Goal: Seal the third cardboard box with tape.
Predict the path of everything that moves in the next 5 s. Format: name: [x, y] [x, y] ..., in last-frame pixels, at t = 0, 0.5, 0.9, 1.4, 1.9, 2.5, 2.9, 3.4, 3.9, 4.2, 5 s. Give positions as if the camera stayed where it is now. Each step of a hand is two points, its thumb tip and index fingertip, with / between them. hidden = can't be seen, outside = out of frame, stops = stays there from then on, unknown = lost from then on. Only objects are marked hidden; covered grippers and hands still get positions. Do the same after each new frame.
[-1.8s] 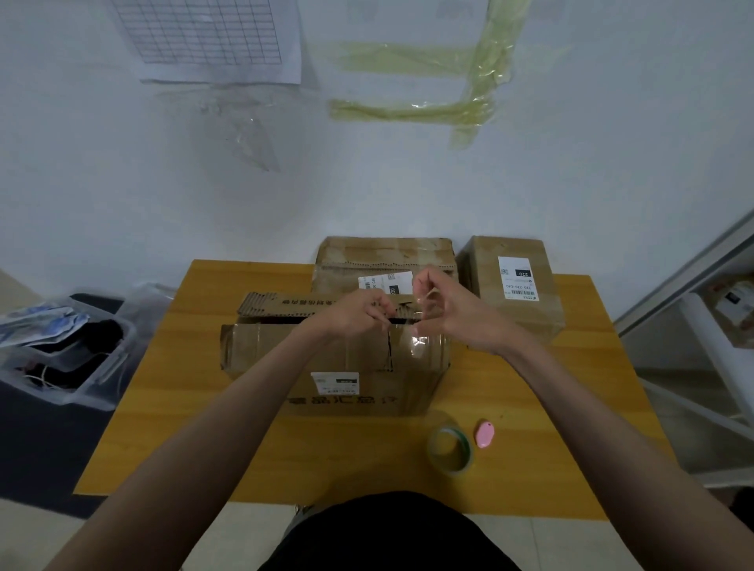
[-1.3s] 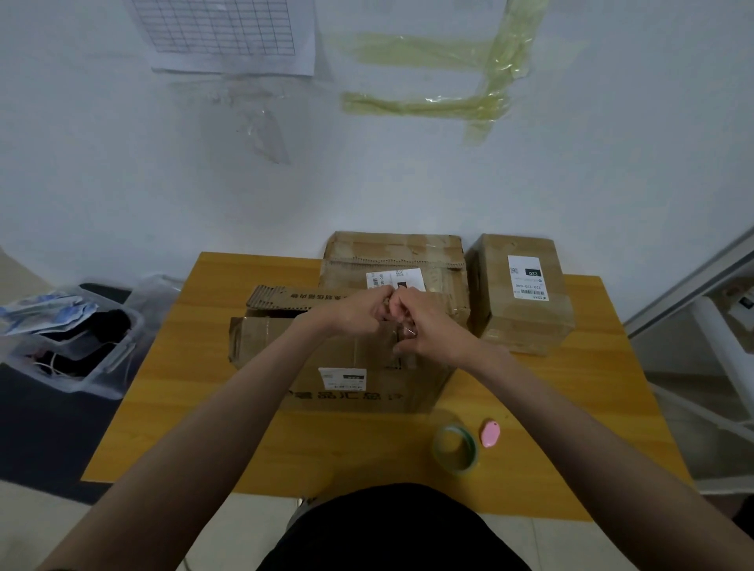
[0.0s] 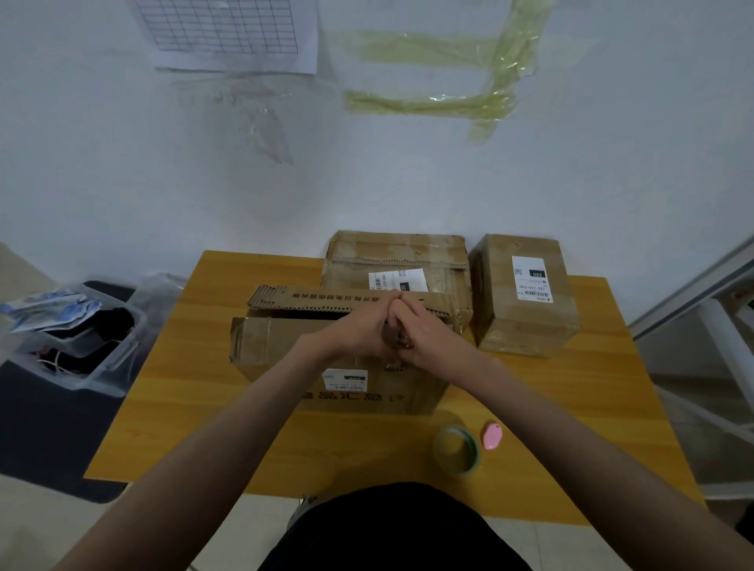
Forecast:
clear tape strip: [398, 339] [396, 350] [403, 350] [403, 350] [403, 355] [398, 357] [394, 363] [393, 363] [402, 359] stops
left hand: [398, 365]/[409, 309] [402, 357]/[405, 309] [400, 362]/[410, 318] [396, 373]/[410, 319] [404, 365]/[410, 319] [401, 355]/[405, 331] [403, 353]/[403, 329] [394, 359]/[394, 349] [403, 362]/[408, 318] [394, 352]/[391, 340] [395, 358]/[390, 355]
right hand: [394, 352]/[393, 329] [392, 332]/[398, 331] [398, 331]/[400, 328] [399, 331]/[402, 328] [398, 335]/[399, 332] [395, 341]/[398, 340] [390, 344]/[394, 347] [390, 341]/[390, 343] [394, 335]/[392, 335] [402, 337]/[394, 334] [401, 334]/[398, 329]

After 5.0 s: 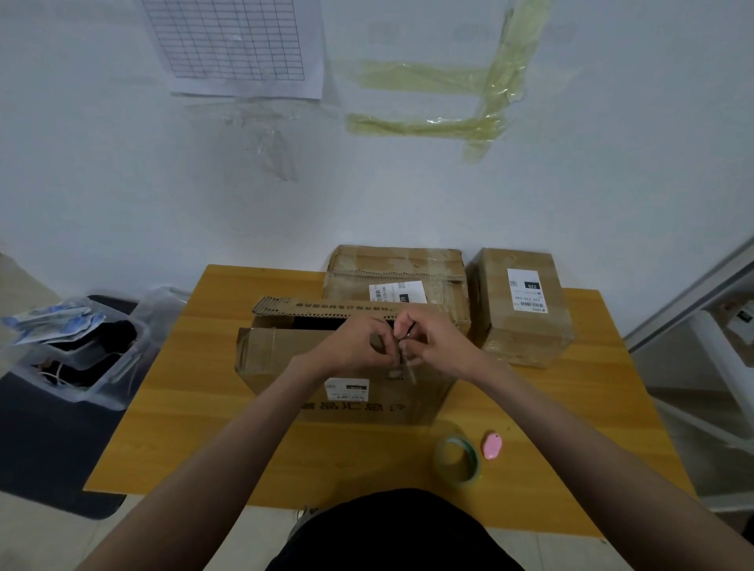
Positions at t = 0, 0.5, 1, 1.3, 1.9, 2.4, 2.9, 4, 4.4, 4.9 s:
left hand: [396, 365]/[391, 361] [401, 366]/[391, 358] [407, 359]/[405, 328] [378, 342]/[397, 327] [389, 329]/[392, 336] [387, 332]/[406, 337] [389, 333]/[408, 334] [390, 338]/[407, 340] [391, 337]/[405, 341] [407, 362]/[409, 340]
right hand: [402, 341]/[399, 336] [402, 343]/[397, 337] [403, 345]/[399, 341] [403, 346]/[399, 341] [401, 348]/[396, 344] [397, 359]/[393, 349] [402, 366]/[387, 347] [401, 379]/[391, 350] [399, 381]/[394, 347] [399, 376]/[391, 343]

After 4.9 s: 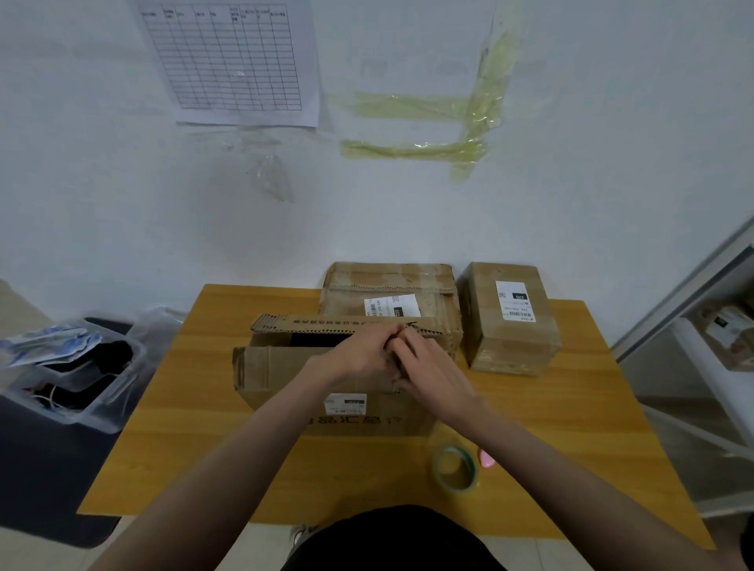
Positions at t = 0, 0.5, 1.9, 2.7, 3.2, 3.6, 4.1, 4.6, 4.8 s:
left hand: [403, 368]/[405, 346] [398, 361]/[400, 354] [402, 357]/[396, 357] [399, 345]/[392, 347] [395, 370]/[390, 372] [395, 405]/[391, 371] [388, 359]/[387, 364] [399, 368]/[391, 369] [401, 388]/[390, 374]
right hand: [395, 382]/[388, 350] [396, 384]/[388, 349] [404, 351]/[404, 357] [404, 356]/[402, 358] [401, 359]/[397, 360] [394, 407]/[398, 357] [398, 364]/[401, 366] [410, 373]/[410, 368] [419, 366]/[420, 366]

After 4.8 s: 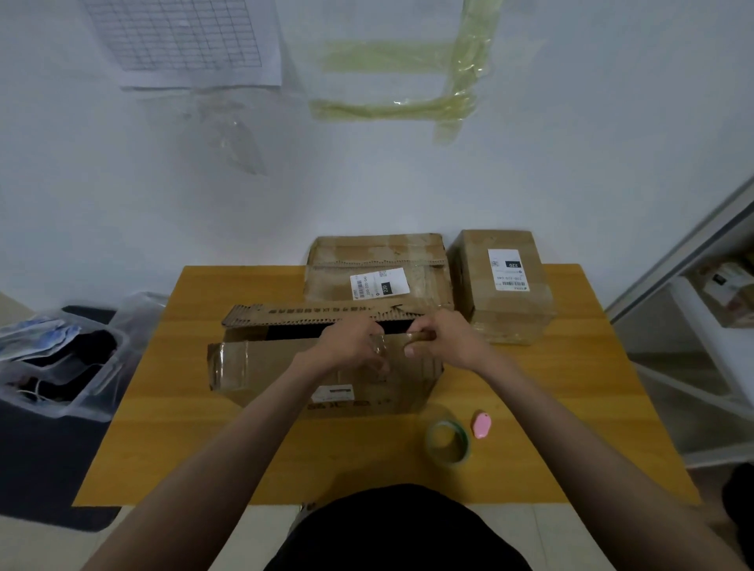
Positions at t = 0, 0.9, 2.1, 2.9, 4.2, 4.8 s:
yellow tape roll: [447, 441] [447, 440] [420, 423] [414, 392] [401, 322] [434, 311]
left hand: [388, 372]/[376, 358] [385, 370]/[379, 318] [392, 407]/[394, 400] [378, 401]/[366, 383] [350, 316]/[356, 321] [345, 267]/[351, 273]
right hand: [406, 350]/[407, 349] [469, 438]/[468, 416] [413, 419]/[402, 398] [402, 382]/[383, 369] [406, 355]/[399, 303] [419, 295]/[443, 314]

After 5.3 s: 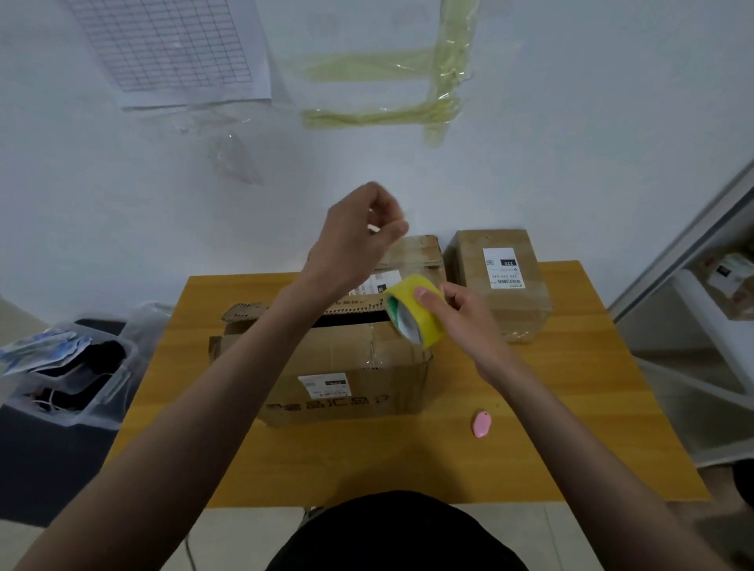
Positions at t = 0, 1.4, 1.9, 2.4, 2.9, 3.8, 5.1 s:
yellow tape roll: [415, 311] [347, 314] [344, 326] [344, 323] [346, 320] stops
small pink cutter: [482, 424] [423, 255] [382, 308] [381, 304] [382, 304] [373, 278] [349, 281]
cardboard box with loose flaps: [326, 359] [326, 359] [318, 362] [310, 360] [315, 358] stops
left hand: [400, 224]/[393, 220] [342, 242]/[334, 237] [329, 270]/[329, 248] [345, 289]/[344, 249] [356, 311]/[348, 242] [354, 292]/[340, 234] [360, 311]/[359, 267]
right hand: [417, 286]/[437, 315] [423, 246]/[416, 239] [374, 312]/[368, 309] [372, 311]/[366, 295] [376, 311]/[368, 295] [376, 282]/[365, 270] [350, 289]/[343, 279]

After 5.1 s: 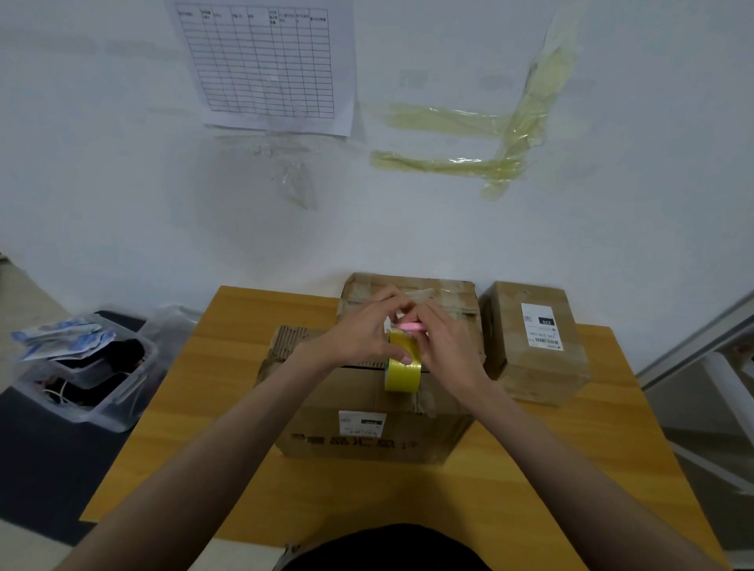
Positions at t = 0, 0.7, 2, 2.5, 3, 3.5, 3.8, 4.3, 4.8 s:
yellow tape roll: [403, 361] [402, 360] [405, 365] [427, 348] [487, 359] [489, 374] [484, 378] [485, 382] [496, 380]
small pink cutter: [411, 326] [425, 327] [442, 353] hidden hidden hidden hidden hidden [523, 443]
left hand: [417, 358]/[418, 312] [415, 358]/[420, 307] [415, 368]/[410, 333] [435, 362]/[442, 317] [491, 378]/[496, 334] [493, 396]/[492, 368] [493, 395]/[498, 346] [489, 355]/[490, 349] [485, 337]/[477, 337]
right hand: [408, 332]/[403, 322] [422, 333]/[416, 323] [449, 340]/[442, 349] [431, 343]/[433, 361] [485, 360]/[492, 375] [488, 376]/[492, 389] [487, 378]/[493, 395] [483, 379]/[492, 394] [493, 378]/[486, 368]

